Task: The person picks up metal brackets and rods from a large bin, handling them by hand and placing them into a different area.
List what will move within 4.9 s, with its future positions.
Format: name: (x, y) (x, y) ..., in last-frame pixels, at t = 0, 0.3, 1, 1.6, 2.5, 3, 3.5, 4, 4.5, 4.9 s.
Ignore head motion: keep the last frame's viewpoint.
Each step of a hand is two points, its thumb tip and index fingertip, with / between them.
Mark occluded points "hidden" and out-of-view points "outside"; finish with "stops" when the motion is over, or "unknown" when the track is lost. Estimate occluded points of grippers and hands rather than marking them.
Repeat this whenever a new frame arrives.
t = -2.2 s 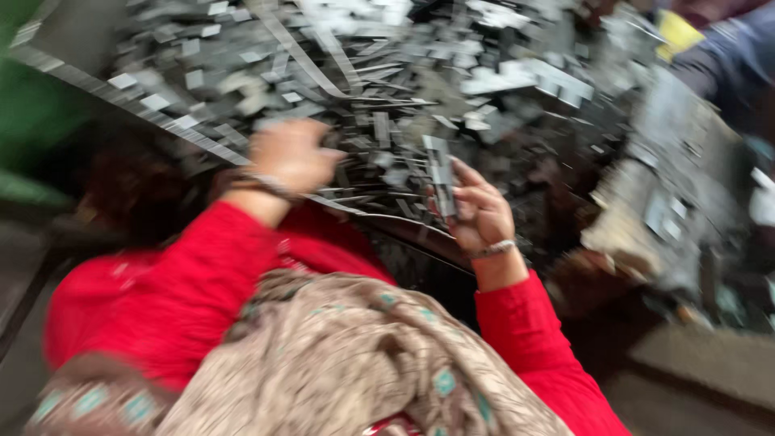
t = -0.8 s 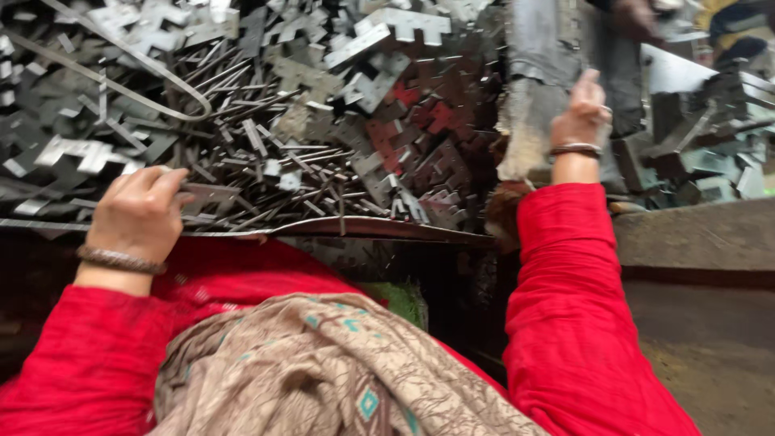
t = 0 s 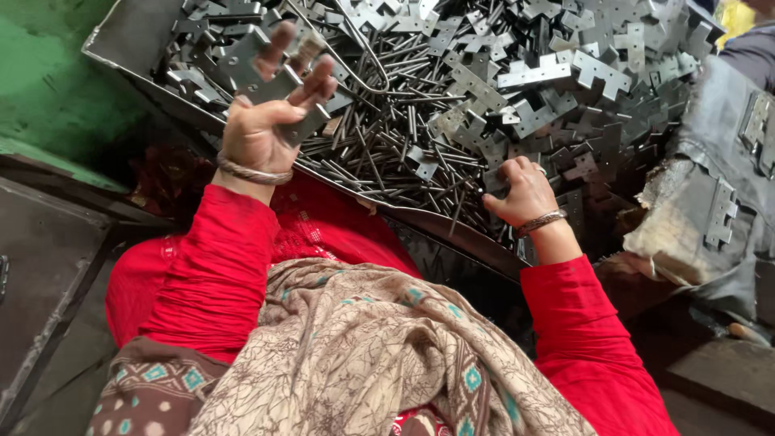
long U-shaped metal rod: (345, 44) (345, 44) (345, 44) (345, 44) (345, 44) (289, 11) outside outside (266, 31) (387, 73)
notched metal hinge leaf: (274, 85) (341, 131) (360, 165) (498, 160) (615, 205) (675, 227) hidden hidden hidden hidden
notched metal hinge leaf: (499, 179) (516, 181) (470, 150) (484, 163) (622, 211) (694, 236) hidden hidden hidden hidden
left hand: (300, 110)/(292, 45) (368, 152)/(352, 136) (373, 132)/(392, 125) (356, 144)/(345, 114) (227, 187)/(219, 157) (104, 228)/(102, 215) (111, 229)/(117, 214) (116, 219)/(122, 205) (105, 230)/(113, 214) (94, 228)/(104, 211)
right hand: (486, 199)/(502, 172) (496, 192)/(509, 173) (481, 170)/(486, 142) (510, 177)/(501, 149) (633, 162)/(664, 131) (323, 78)/(335, 24) (340, 43)/(340, 0) (230, 47)/outside (335, 63)/(291, 18) (449, 119)/(421, 61)

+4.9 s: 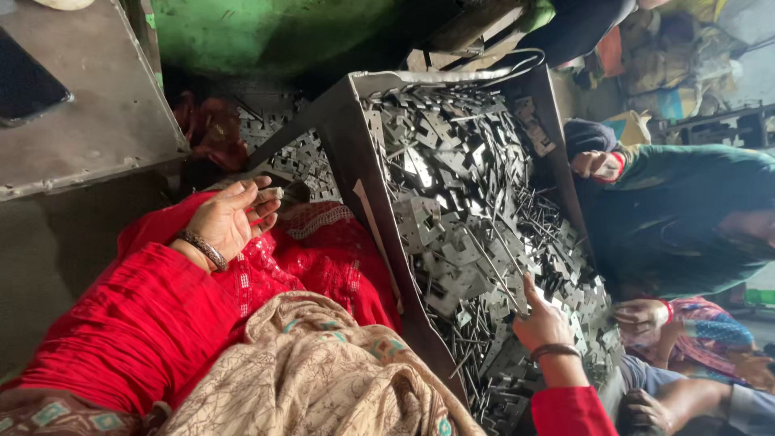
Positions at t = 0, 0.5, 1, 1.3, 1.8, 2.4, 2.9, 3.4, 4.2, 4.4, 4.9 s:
long U-shaped metal rod: (500, 260) (515, 234) (393, 159) (457, 191) (514, 237) (403, 142) (473, 203) (521, 294) (405, 173) (414, 199) (477, 239)
left hand: (252, 188)/(265, 182) (260, 189)/(271, 184) (254, 193)/(267, 188) (252, 194)/(265, 189) (253, 187)/(266, 181) (254, 204)/(266, 198) (251, 199)/(262, 195) (259, 183)/(268, 176) (260, 191)/(269, 184) (261, 192)/(269, 185) (259, 183)/(269, 176)
right hand: (519, 319)/(525, 272) (499, 273)/(530, 247) (417, 190)/(407, 137) (486, 237)/(477, 184) (518, 288)/(537, 256) (426, 183)/(416, 135) (506, 248)/(501, 203) (524, 348)/(536, 321) (433, 204)/(429, 164) (445, 234)/(437, 195) (512, 279)/(508, 241)

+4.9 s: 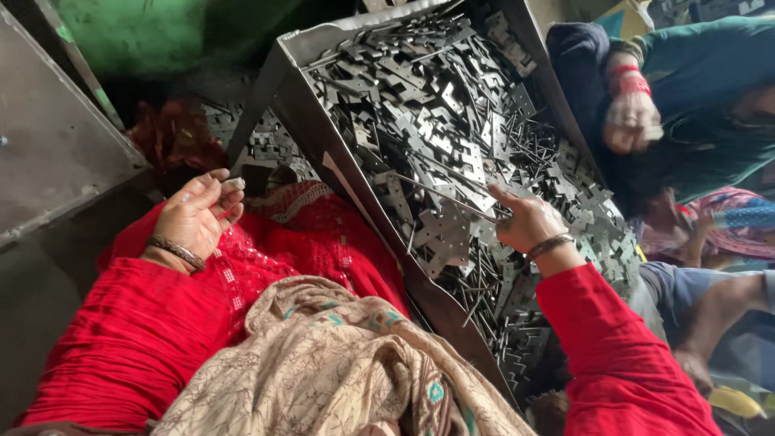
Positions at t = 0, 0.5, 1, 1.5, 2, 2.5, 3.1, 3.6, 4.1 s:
long U-shaped metal rod: (454, 191) (528, 232) (579, 188) (481, 170) (374, 151) stops
notched metal hinge leaf: hidden hidden hidden hidden hidden (426, 232) (439, 251) (404, 195) (432, 285)
notched metal hinge leaf: hidden hidden hidden hidden hidden (549, 274) (596, 320) (555, 307) (514, 294)
left hand: (214, 183)/(223, 173) (231, 181)/(234, 170) (252, 190)/(256, 181) (257, 208)/(268, 200) (327, 204)/(331, 188) (451, 267)/(442, 214) (464, 267)/(479, 237) (426, 175)/(436, 165) (459, 240)/(467, 259)
right hand: (503, 224)/(491, 185) (553, 282)/(561, 251) (537, 246)/(572, 229) (325, 181)/(348, 151) (542, 331)/(562, 311) (546, 286)/(544, 257) (600, 312)/(603, 308) (491, 311)/(484, 294) (499, 314)/(506, 295)

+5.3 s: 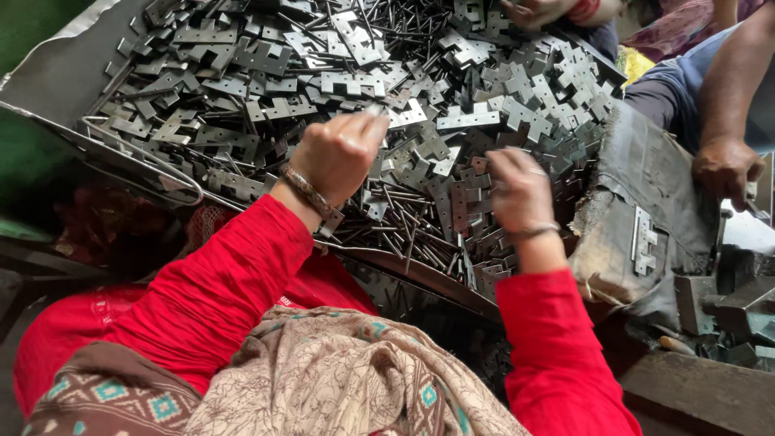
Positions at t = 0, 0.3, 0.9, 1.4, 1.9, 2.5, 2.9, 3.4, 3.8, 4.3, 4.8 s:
notched metal hinge leaf: hidden (297, 73) (394, 206) (345, 210) (364, 223) (556, 203) (649, 208) (633, 235) (633, 235) hidden hidden
notched metal hinge leaf: (487, 170) (453, 162) (509, 196) (466, 202) (503, 200) (542, 198) (585, 216) (642, 238) hidden hidden hidden
notched metal hinge leaf: hidden hidden hidden hidden hidden hidden hidden hidden (273, 91) (383, 175) (378, 223)
notched metal hinge leaf: hidden hidden hidden hidden hidden hidden hidden (459, 189) (457, 194) (504, 211) (487, 228)
left hand: (375, 121)/(375, 111) (299, 110)/(295, 81) (393, 197)/(388, 197) (363, 183)/(372, 181) (386, 206)/(402, 221) (320, 206)/(317, 194) (331, 161)/(332, 153) (303, 144)/(311, 136) (258, 126)/(250, 112) (386, 197)/(398, 177) (373, 210)/(371, 208)
right hand: (509, 182)/(499, 159) (462, 167)/(447, 155) (543, 182)/(532, 179) (484, 224)/(477, 218) (390, 262)/(387, 234) (556, 221)/(571, 191) (637, 239)/(666, 206) (449, 200)/(478, 170) (452, 201)/(467, 181) (523, 197)/(515, 192) (497, 207)/(483, 197)

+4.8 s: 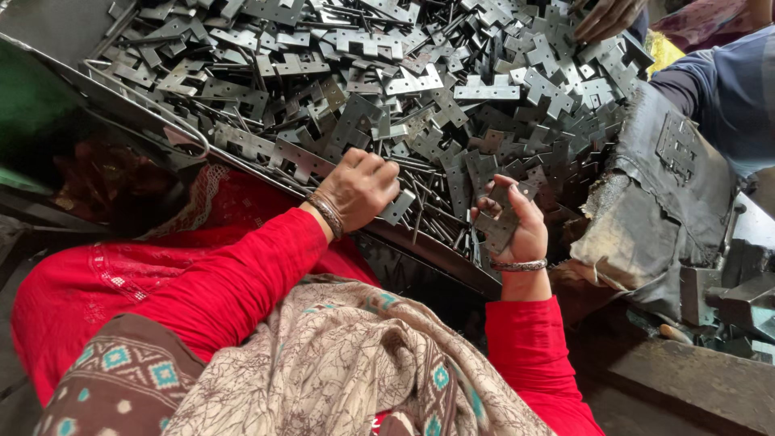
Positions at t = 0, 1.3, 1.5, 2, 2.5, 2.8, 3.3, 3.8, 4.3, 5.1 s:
notched metal hinge leaf: (390, 201) hidden hidden (647, 226) (647, 226) (647, 226) hidden hidden hidden hidden
notched metal hinge leaf: (505, 213) hidden hidden (658, 231) (658, 231) (658, 231) hidden hidden hidden hidden
notched metal hinge leaf: (300, 162) (300, 162) (352, 168) (336, 137) (401, 224) (356, 177) (437, 171) (640, 215) (641, 238) hidden
notched metal hinge leaf: hidden hidden hidden (476, 165) (513, 164) (508, 175) (442, 153) (652, 218) (652, 243) hidden
notched metal hinge leaf: hidden hidden hidden hidden hidden hidden hidden (360, 105) (387, 71) (392, 152)
notched metal hinge leaf: hidden hidden hidden hidden hidden hidden hidden hidden (423, 139) (441, 148)
left hand: (388, 187)/(387, 185) (314, 158)/(287, 134) (337, 160)/(326, 144) (297, 99)/(332, 88) (399, 217)/(400, 216) (392, 165)/(401, 160) (447, 183)/(430, 162) (390, 138)/(380, 138) (372, 36)/(385, 64) (395, 137)/(389, 133)
right hand: (517, 192)/(502, 181) (671, 232)/(704, 211) (639, 214)/(673, 194) (466, 176)/(481, 153) (539, 155)/(538, 144) (525, 173)/(522, 157) (461, 197)/(468, 164) (630, 230)/(652, 208) (424, 162)/(433, 122) (439, 147)/(446, 123)

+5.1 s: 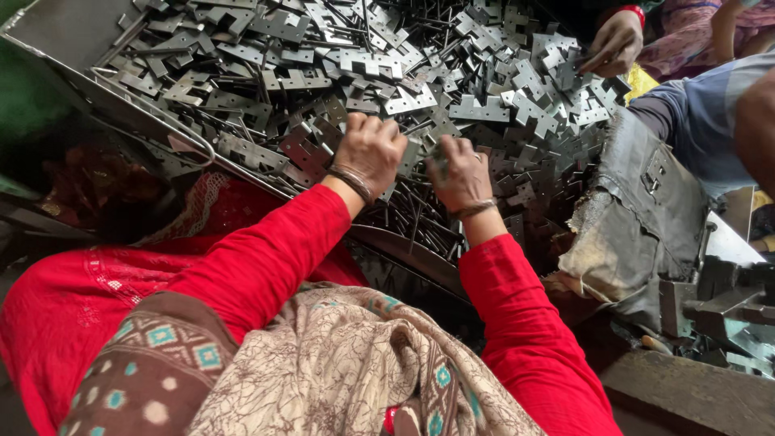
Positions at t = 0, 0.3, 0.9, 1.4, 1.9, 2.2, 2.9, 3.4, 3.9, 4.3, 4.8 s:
notched metal hinge leaf: (394, 163) (324, 121) (384, 189) (638, 210) (626, 238) hidden hidden hidden hidden hidden hidden
notched metal hinge leaf: (438, 161) (497, 167) (585, 195) (646, 214) (635, 242) hidden hidden hidden hidden hidden hidden
notched metal hinge leaf: hidden hidden hidden hidden hidden (318, 140) (341, 142) (292, 128) (389, 184) (644, 212) (617, 237)
notched metal hinge leaf: hidden hidden hidden hidden (460, 187) (457, 191) (526, 190) (501, 203) (598, 210) (656, 215) (629, 240)
notched metal hinge leaf: hidden hidden hidden hidden hidden hidden hidden hidden hidden (333, 110) (343, 122)
left hand: (395, 149)/(390, 145) (331, 85)/(344, 88) (389, 169)/(403, 177) (325, 151)/(343, 138) (327, 154)/(333, 145) (309, 114)/(311, 97) (336, 138)/(342, 134) (304, 100)/(316, 105) (405, 175)/(405, 184) (339, 147)/(343, 121) (332, 102)/(336, 98)
right hand: (436, 160)/(443, 138) (502, 159)/(512, 139) (401, 222)/(398, 190) (630, 229)/(650, 211) (451, 192)/(474, 171) (445, 200)/(463, 178) (543, 183)/(542, 176) (517, 186)/(491, 166) (402, 214)/(407, 170) (642, 229)/(657, 205) (453, 206)/(466, 171)

